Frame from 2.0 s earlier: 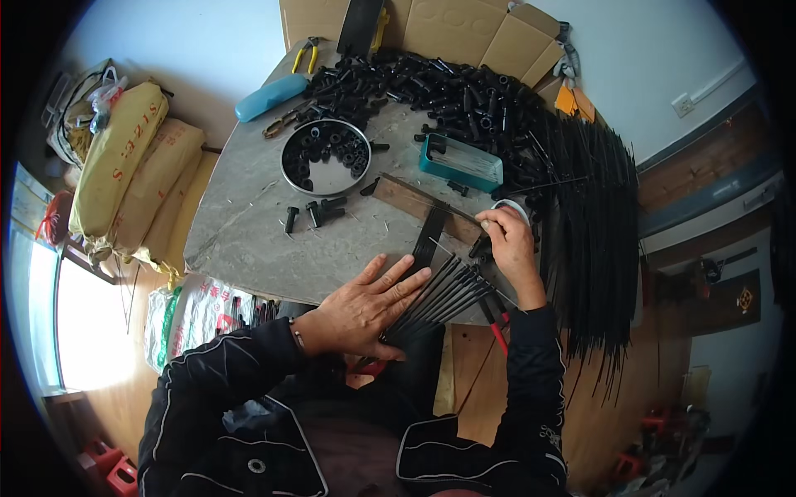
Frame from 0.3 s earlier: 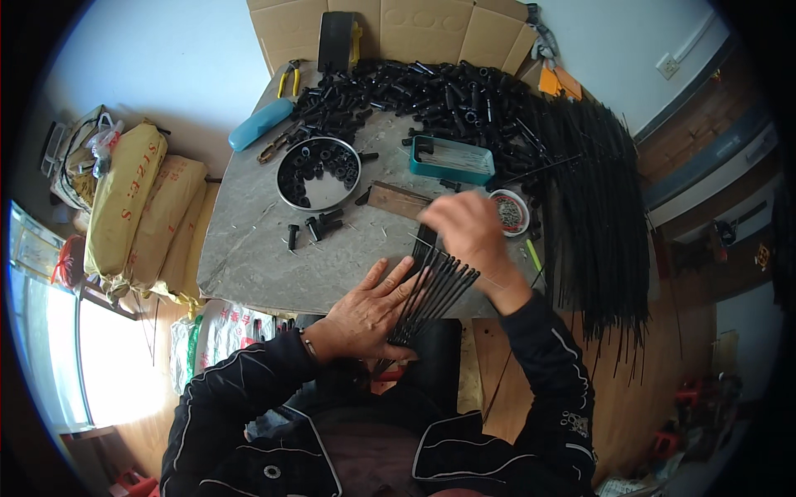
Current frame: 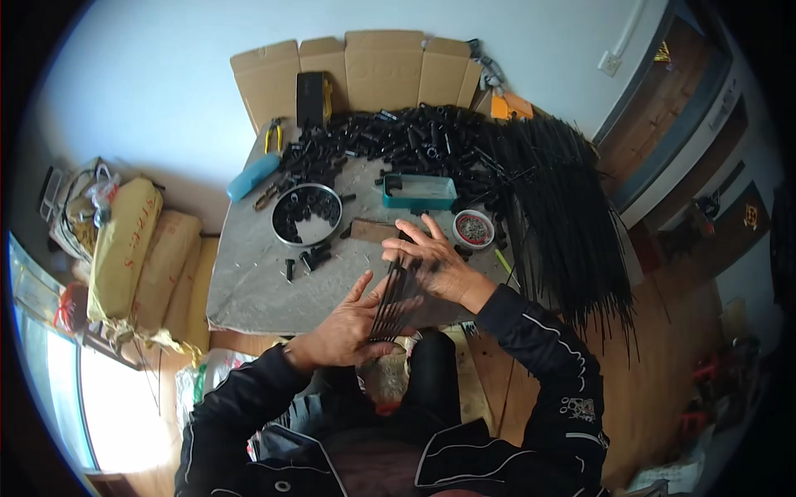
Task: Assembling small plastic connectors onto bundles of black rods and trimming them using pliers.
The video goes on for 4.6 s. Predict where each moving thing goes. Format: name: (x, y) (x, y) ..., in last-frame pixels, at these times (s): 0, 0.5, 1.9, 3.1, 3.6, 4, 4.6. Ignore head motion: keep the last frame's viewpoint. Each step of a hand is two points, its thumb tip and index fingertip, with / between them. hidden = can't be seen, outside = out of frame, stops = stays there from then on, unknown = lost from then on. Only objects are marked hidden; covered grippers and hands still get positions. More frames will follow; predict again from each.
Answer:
bundle of thin black rods: (393, 293) (327, 338) (372, 344) (393, 398) (396, 399) (397, 398) (405, 371)
left hand: (395, 358)/(412, 324) (310, 374)/(313, 371) (377, 371)/(388, 374) (406, 365)/(414, 356) (405, 369)/(416, 351) (410, 378)/(427, 357) (390, 159)/(384, 166)
right hand: (402, 274)/(383, 260) (383, 386)/(380, 389) (380, 415)/(381, 405) (518, 399)/(447, 379) (435, 350)/(440, 346) (403, 406)/(390, 388) (395, 376)/(379, 367)

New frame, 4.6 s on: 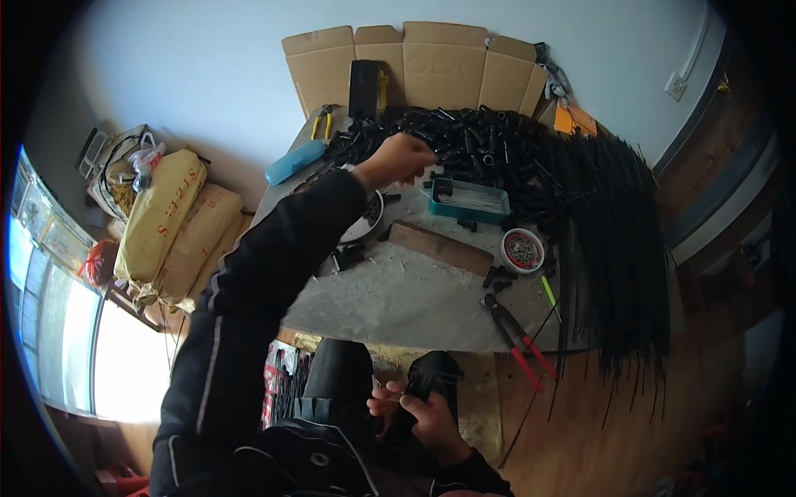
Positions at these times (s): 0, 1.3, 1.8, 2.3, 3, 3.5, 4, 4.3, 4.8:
bundle of thin black rods: (417, 395) (414, 399) (402, 408) (388, 429) stops
black plastic tubular connector: hidden hidden (369, 321) (364, 343) stops
left hand: (438, 164)/(431, 171) (409, 152)/(401, 149) (393, 342)/(406, 329) (386, 353)/(394, 344) stops

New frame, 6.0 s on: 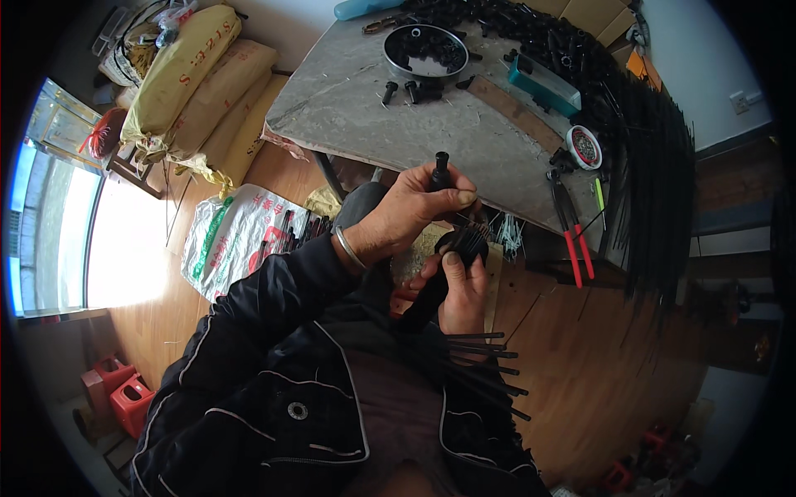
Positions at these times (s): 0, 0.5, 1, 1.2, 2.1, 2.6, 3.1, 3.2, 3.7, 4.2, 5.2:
black plastic tubular connector: (440, 173) (439, 174) (441, 175) (438, 177) (422, 205) (418, 204) (419, 208) (415, 209) (413, 216) (406, 161) (472, 183)
left hand: (469, 196)/(470, 190) (466, 196)/(467, 190) (468, 199)/(469, 194) (466, 201)/(468, 195) (445, 225)/(450, 208) (443, 230)/(449, 211) (447, 234)/(454, 219) (446, 228)/(450, 213) (443, 237)/(450, 221) (430, 157)/(449, 179) (479, 192)/(489, 188)
right hand: (453, 250)/(440, 243) (453, 251)/(444, 247) (453, 248)/(445, 245) (451, 249)/(446, 243) (447, 247)/(435, 241) (432, 255)/(432, 252) (439, 253)/(427, 261) (430, 252)/(422, 259) (432, 259)/(427, 256) (436, 248)/(442, 227) (442, 245)/(445, 240)

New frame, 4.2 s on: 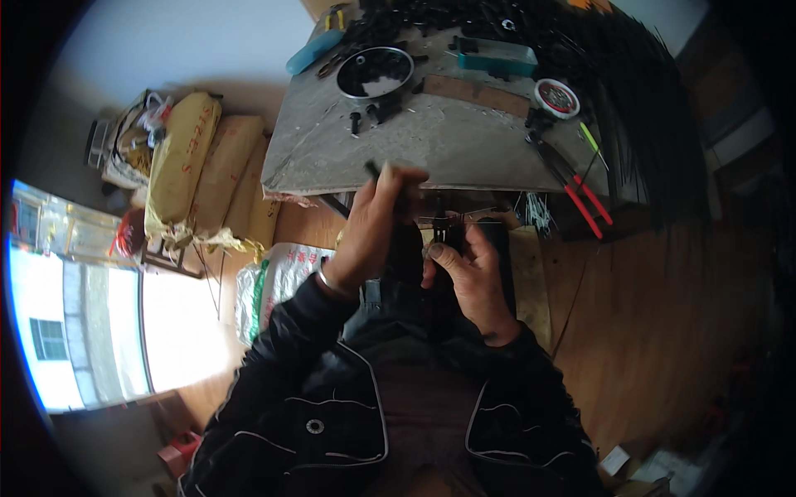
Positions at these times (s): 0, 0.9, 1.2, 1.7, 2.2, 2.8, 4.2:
bundle of thin black rods: (443, 276) (438, 291) (438, 292) (439, 293) (437, 293) (439, 296) (442, 278)
black plastic tubular connector: (378, 178) (444, 175) (442, 174) (445, 177) (443, 178) (441, 184) (433, 189)
left hand: (394, 166)/(426, 179) (451, 180)/(463, 173) (463, 181)/(463, 175) (468, 184)/(466, 188) (459, 170)/(462, 198) (451, 158)/(456, 204) (438, 233)/(439, 207)

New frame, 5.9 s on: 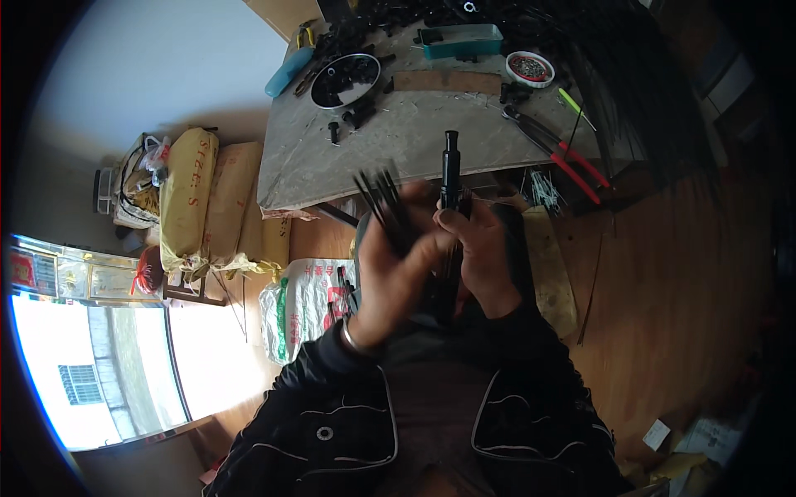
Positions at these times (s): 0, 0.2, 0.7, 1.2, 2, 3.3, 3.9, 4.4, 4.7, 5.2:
bundle of thin black rods: (417, 248) (426, 235) (421, 242) (423, 250) (424, 253) (426, 254) (430, 248) stops
black plastic tubular connector: (450, 164) (442, 164) (438, 168) (434, 172) (427, 173) (436, 186) (434, 172) stops
left hand: (450, 245)/(425, 187) (446, 201)/(437, 175) (438, 205)/(435, 182) (432, 212)/(427, 188) (434, 211)/(431, 189) (432, 224)/(450, 204) (424, 195)/(454, 197) (420, 189)/(448, 193) (427, 191)/(445, 202) (432, 193)/(448, 198)
right hand: (443, 213)/(440, 203) (436, 209)/(440, 182) (435, 220)/(441, 210) (434, 228)/(435, 221) (425, 230)/(431, 232) (435, 232)/(438, 221) (428, 217)/(432, 197) (445, 209)/(456, 190) (451, 208)/(454, 210) (473, 202)/(473, 205)

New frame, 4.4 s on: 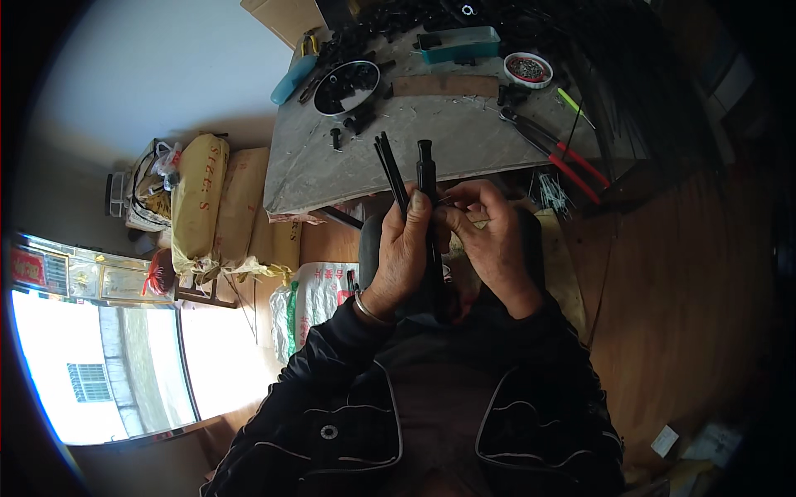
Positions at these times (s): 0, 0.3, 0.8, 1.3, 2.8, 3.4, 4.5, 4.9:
red-handled pliers: (553, 149) (553, 149) (553, 149) (553, 149) (494, 287) (460, 280) (499, 236) (500, 243)
right hand: (441, 210)/(452, 192) (447, 210)/(449, 212) (466, 204)/(467, 206) (541, 163)/(547, 160) (507, 310)/(506, 297) (445, 309)/(456, 304) (518, 251)/(519, 238) (518, 260)/(519, 249)

